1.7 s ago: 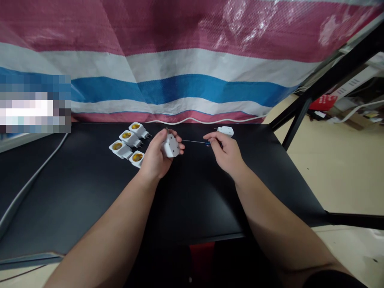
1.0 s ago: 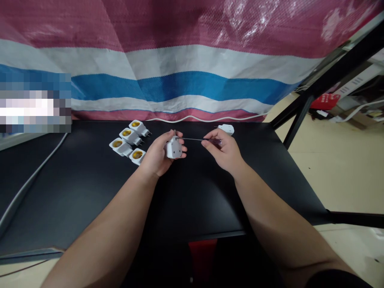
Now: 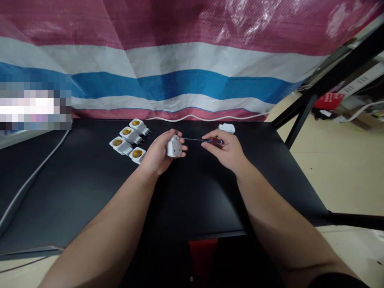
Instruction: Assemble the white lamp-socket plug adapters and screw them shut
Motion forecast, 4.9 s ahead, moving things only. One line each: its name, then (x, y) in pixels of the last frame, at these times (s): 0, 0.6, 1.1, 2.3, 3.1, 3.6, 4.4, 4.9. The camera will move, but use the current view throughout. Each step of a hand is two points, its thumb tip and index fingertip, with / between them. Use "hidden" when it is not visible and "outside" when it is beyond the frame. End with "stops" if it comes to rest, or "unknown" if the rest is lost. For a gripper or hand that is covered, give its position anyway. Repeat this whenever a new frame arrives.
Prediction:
left hand: (176, 127)/(179, 135) (185, 133)/(183, 139) (188, 140)/(183, 141) (185, 140)/(181, 142) (184, 140)/(181, 142) (188, 143)/(184, 144) (192, 147)/(188, 145) (190, 144)/(181, 142)
right hand: (201, 144)/(202, 140) (201, 142)/(203, 140) (202, 139)/(207, 140) (201, 142)/(206, 144) stops

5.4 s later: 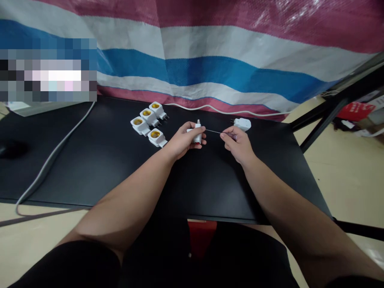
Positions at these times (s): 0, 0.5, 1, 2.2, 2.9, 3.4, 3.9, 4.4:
small blue and red screwdriver: (220, 133) (224, 134) (226, 139) stops
left hand: (208, 127)/(200, 129) (206, 124)/(206, 130) (204, 119)/(206, 127) (205, 123)/(201, 128) (207, 125)/(202, 128) (208, 131)/(203, 128) (202, 124)/(202, 126) (198, 124)/(199, 128)
right hand: (219, 133)/(223, 135) (224, 137)/(225, 135) (227, 141)/(227, 138) (223, 141)/(225, 145) (221, 144)/(223, 143) (223, 141)/(225, 144) stops

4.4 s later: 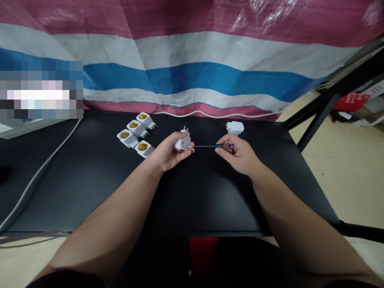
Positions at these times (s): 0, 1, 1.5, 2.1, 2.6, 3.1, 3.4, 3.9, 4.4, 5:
left hand: (187, 133)/(189, 137) (197, 141)/(190, 142) (198, 141)/(189, 141) (200, 141)/(188, 141) (200, 141)/(188, 140) (198, 140)/(187, 140) (196, 138)/(186, 138) (188, 131)/(189, 135) (190, 136)/(192, 137) (196, 137)/(187, 138)
right hand: (215, 149)/(217, 148) (216, 146)/(220, 150) (215, 145)/(221, 156) (213, 153)/(217, 153) (213, 151)/(217, 154) (213, 148)/(218, 155) (212, 152)/(216, 150) (215, 145)/(215, 148) (212, 150)/(213, 150) (215, 147)/(215, 148)

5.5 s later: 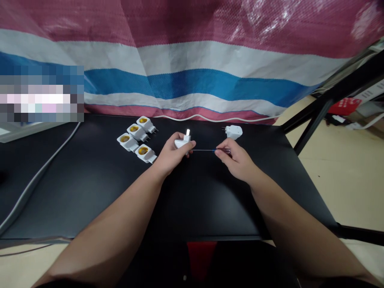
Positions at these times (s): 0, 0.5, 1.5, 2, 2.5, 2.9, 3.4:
white lamp-socket plug adapter: (183, 142) (183, 143) (184, 142) (185, 139) (187, 141) (189, 142) (154, 135)
left hand: (196, 142)/(187, 142) (198, 142)/(187, 141) (198, 140)/(188, 139) (196, 140)/(188, 136) (190, 138)/(188, 135) (191, 142)/(189, 132) (158, 138)/(152, 128)
right hand: (214, 151)/(217, 153) (215, 148)/(219, 159) (215, 149)/(216, 154) (215, 151)/(219, 151) (215, 150)/(221, 154) (217, 145)/(225, 151) (212, 150)/(216, 153)

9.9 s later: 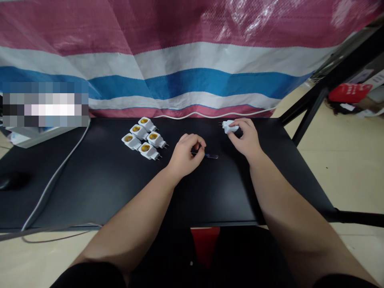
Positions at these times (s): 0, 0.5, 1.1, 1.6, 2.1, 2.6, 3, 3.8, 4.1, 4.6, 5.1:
white lamp-socket plug adapter: (230, 126) (231, 127) (219, 135) (209, 147) (210, 147) (210, 147) (210, 146) (195, 138) stops
left hand: (201, 148)/(206, 149) (198, 146)/(202, 147) (204, 147)/(203, 135) (213, 156)/(209, 143) (213, 158)/(209, 144) (213, 158)/(208, 142) (213, 157)/(207, 142) (201, 144)/(192, 137) (201, 146)/(193, 139) (200, 141)/(194, 139) (197, 142)/(193, 137)
right hand: (231, 133)/(230, 128) (229, 133)/(230, 127) (218, 138)/(223, 128) (211, 157)/(211, 143) (213, 156)/(210, 144) (214, 154)/(211, 143) (213, 153)/(212, 141) (223, 140)/(222, 135) (229, 136)/(226, 134) (229, 139)/(226, 140) (215, 160)/(212, 164)

